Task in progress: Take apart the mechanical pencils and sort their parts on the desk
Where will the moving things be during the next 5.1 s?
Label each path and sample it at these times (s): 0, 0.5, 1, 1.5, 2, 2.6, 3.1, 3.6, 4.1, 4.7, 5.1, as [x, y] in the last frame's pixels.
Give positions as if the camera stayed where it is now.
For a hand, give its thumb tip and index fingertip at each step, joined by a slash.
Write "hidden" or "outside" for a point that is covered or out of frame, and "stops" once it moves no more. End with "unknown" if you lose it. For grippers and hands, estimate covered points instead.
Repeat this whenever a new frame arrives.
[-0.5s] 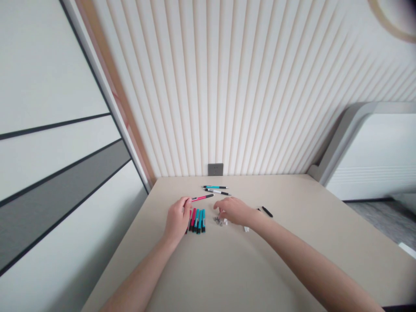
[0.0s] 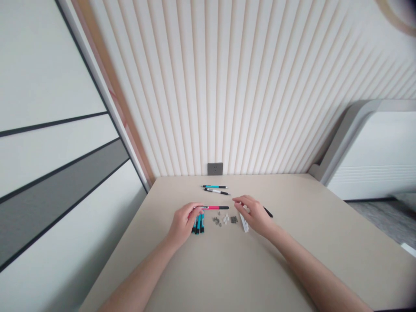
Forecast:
pink pencil barrel with clip: [210, 208] [203, 200] [202, 199] [202, 200] [216, 213] stops
black pencil grip section: [224, 207] [217, 198] [215, 197] [216, 198] [230, 213] stops
left hand: [199, 208]/[203, 207] [193, 204]/[196, 201] [192, 203]/[195, 201] [193, 203]/[196, 201] [204, 214]/[209, 210] [208, 217]/[210, 214] [205, 216]/[208, 212] [204, 215]/[208, 211] [204, 216]/[208, 211] [205, 217]/[209, 213] [203, 216]/[209, 209]
right hand: [237, 205]/[232, 203] [235, 206]/[231, 206] [221, 210]/[218, 212] [220, 213]/[217, 217] [236, 212]/[230, 215] [238, 210]/[240, 222] [237, 211]/[240, 224] [237, 210]/[241, 224] [238, 210]/[241, 223] [239, 211]/[240, 222] [237, 212]/[239, 227]

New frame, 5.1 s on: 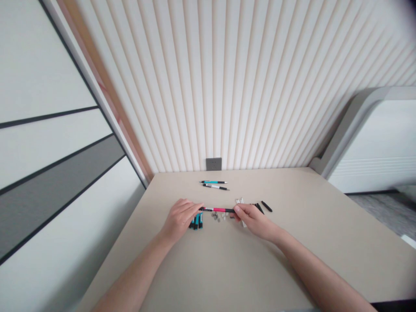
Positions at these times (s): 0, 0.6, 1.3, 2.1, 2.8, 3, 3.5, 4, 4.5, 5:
pink pencil barrel with clip: [213, 210] [216, 210] [214, 207] [215, 209] [215, 209] [214, 210] [205, 196] [214, 209] [218, 220] [213, 216]
black pencil grip section: [230, 211] [232, 208] [233, 206] [234, 210] [237, 210] [240, 213] [235, 228] [232, 233] stops
white inner lead tube: hidden hidden hidden hidden [228, 209] [229, 211] [219, 230] [217, 234] stops
left hand: [200, 212]/[206, 205] [203, 215]/[205, 213] [201, 211]/[206, 206] [202, 212]/[207, 207] [202, 212]/[207, 207] [202, 212]/[207, 207] [193, 204]/[196, 199] [202, 213]/[206, 209] [205, 221]/[207, 220] [202, 216]/[203, 215]
right hand: [235, 208]/[237, 223] [238, 207]/[238, 217] [235, 209]/[233, 206] [232, 212]/[230, 211] [231, 213]/[227, 210] [232, 212]/[230, 216] [231, 229]/[229, 232] [230, 215]/[226, 204] [223, 226]/[217, 227] [224, 224]/[220, 228]

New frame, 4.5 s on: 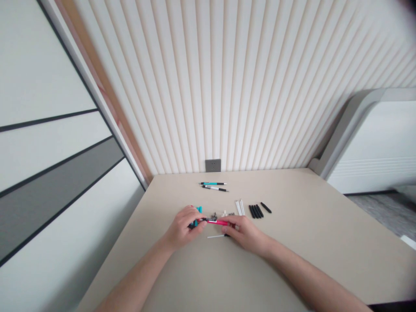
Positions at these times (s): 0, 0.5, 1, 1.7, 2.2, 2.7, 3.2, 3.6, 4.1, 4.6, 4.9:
pink pencil barrel with clip: [217, 222] [215, 219] [214, 220] [211, 211] [177, 208] [178, 213] [178, 220] [179, 219] [180, 216] stops
left hand: [205, 223]/[206, 222] [201, 218]/[203, 217] [202, 220]/[204, 218] [192, 209]/[194, 207] [169, 209]/[170, 206] [171, 218]/[169, 223] [177, 224]/[169, 233] [180, 225]/[172, 234] [184, 220]/[178, 229] [193, 226]/[190, 231] [215, 238]/[210, 237]
right hand: [222, 228]/[217, 229] [223, 226]/[220, 230] [223, 229]/[223, 237] [228, 216]/[227, 220] [231, 213]/[229, 214] [237, 208]/[235, 210] [236, 209]/[233, 211] [229, 219]/[227, 222] [229, 220]/[225, 221] [230, 219]/[226, 219] [229, 238]/[228, 235]

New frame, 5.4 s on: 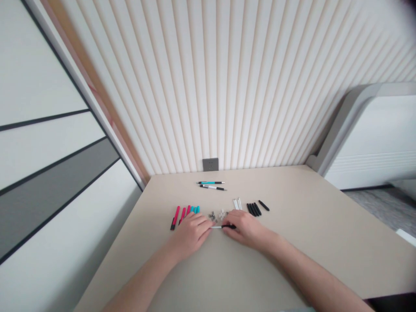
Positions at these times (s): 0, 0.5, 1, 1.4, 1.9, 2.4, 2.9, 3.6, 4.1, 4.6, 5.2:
black pencil grip section: [229, 226] [233, 222] [228, 229] [227, 234] [229, 235] [229, 235] [227, 234] [227, 235] [227, 234] [222, 224] [219, 221]
white inner lead tube: [216, 227] [215, 219] [214, 210] [224, 216] [244, 201] [240, 213] [241, 213] [241, 213] [241, 213] [237, 205] [237, 205]
left hand: [210, 229]/[214, 228] [204, 219]/[204, 221] [204, 216]/[207, 220] [217, 227]/[217, 231] [222, 239]/[229, 235] [222, 238]/[228, 237] [220, 236]/[227, 235] [220, 236]/[226, 235] [220, 237]/[225, 235] [215, 227]/[222, 225] [215, 226]/[218, 224]
right hand: [226, 229]/[225, 230] [230, 223]/[225, 224] [224, 234]/[219, 229] [223, 219]/[220, 223] [242, 202]/[248, 212] [241, 207]/[247, 214] [245, 209]/[243, 212] [244, 209]/[239, 208] [244, 211]/[240, 210] [228, 225]/[225, 224] [224, 222]/[220, 220]

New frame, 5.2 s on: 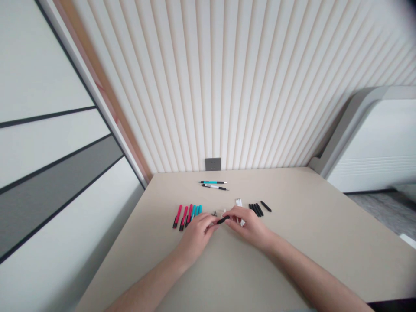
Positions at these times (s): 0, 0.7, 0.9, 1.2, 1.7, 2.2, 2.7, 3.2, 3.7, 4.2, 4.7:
black pencil grip section: [222, 220] [228, 238] [227, 240] [221, 243] [221, 243] [221, 243] [220, 243] [219, 233] [216, 225] [217, 225] [266, 206]
small metal spring: hidden [218, 221] [220, 224] [222, 223] [225, 220] [235, 212] hidden hidden hidden hidden hidden
left hand: [217, 226]/[220, 223] [216, 224]/[219, 226] [217, 226]/[219, 228] [219, 227]/[220, 229] [218, 228]/[220, 227] [226, 259]/[222, 239] [224, 259]/[223, 237] [222, 241]/[223, 234] [206, 217]/[207, 221] [212, 226]/[215, 224] [206, 218]/[210, 220]
right hand: [226, 221]/[222, 219] [228, 232]/[235, 237] [226, 233]/[231, 236] [225, 222]/[224, 224] [230, 219]/[228, 222] [239, 211]/[236, 214] [232, 223]/[228, 224] [227, 235]/[221, 228] [221, 236]/[221, 235] [225, 230]/[217, 224] [264, 197]/[258, 194]

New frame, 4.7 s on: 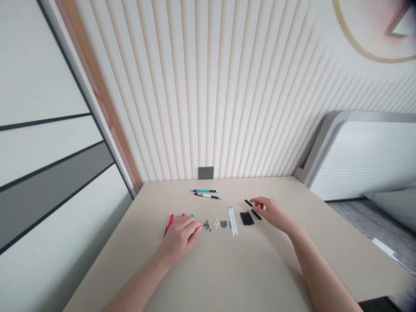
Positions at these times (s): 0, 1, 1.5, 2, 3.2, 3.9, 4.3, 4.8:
black pencil grip section: [249, 204] [258, 212] [256, 212] [256, 216] [255, 217] [255, 218] [255, 215] hidden
right hand: [254, 206]/[249, 202] [260, 209]/[255, 209] [259, 216]/[253, 210] [258, 225]/[250, 210] [258, 225]/[251, 212] [256, 226]/[250, 209] [250, 219]/[246, 205] [240, 227]/[234, 215]

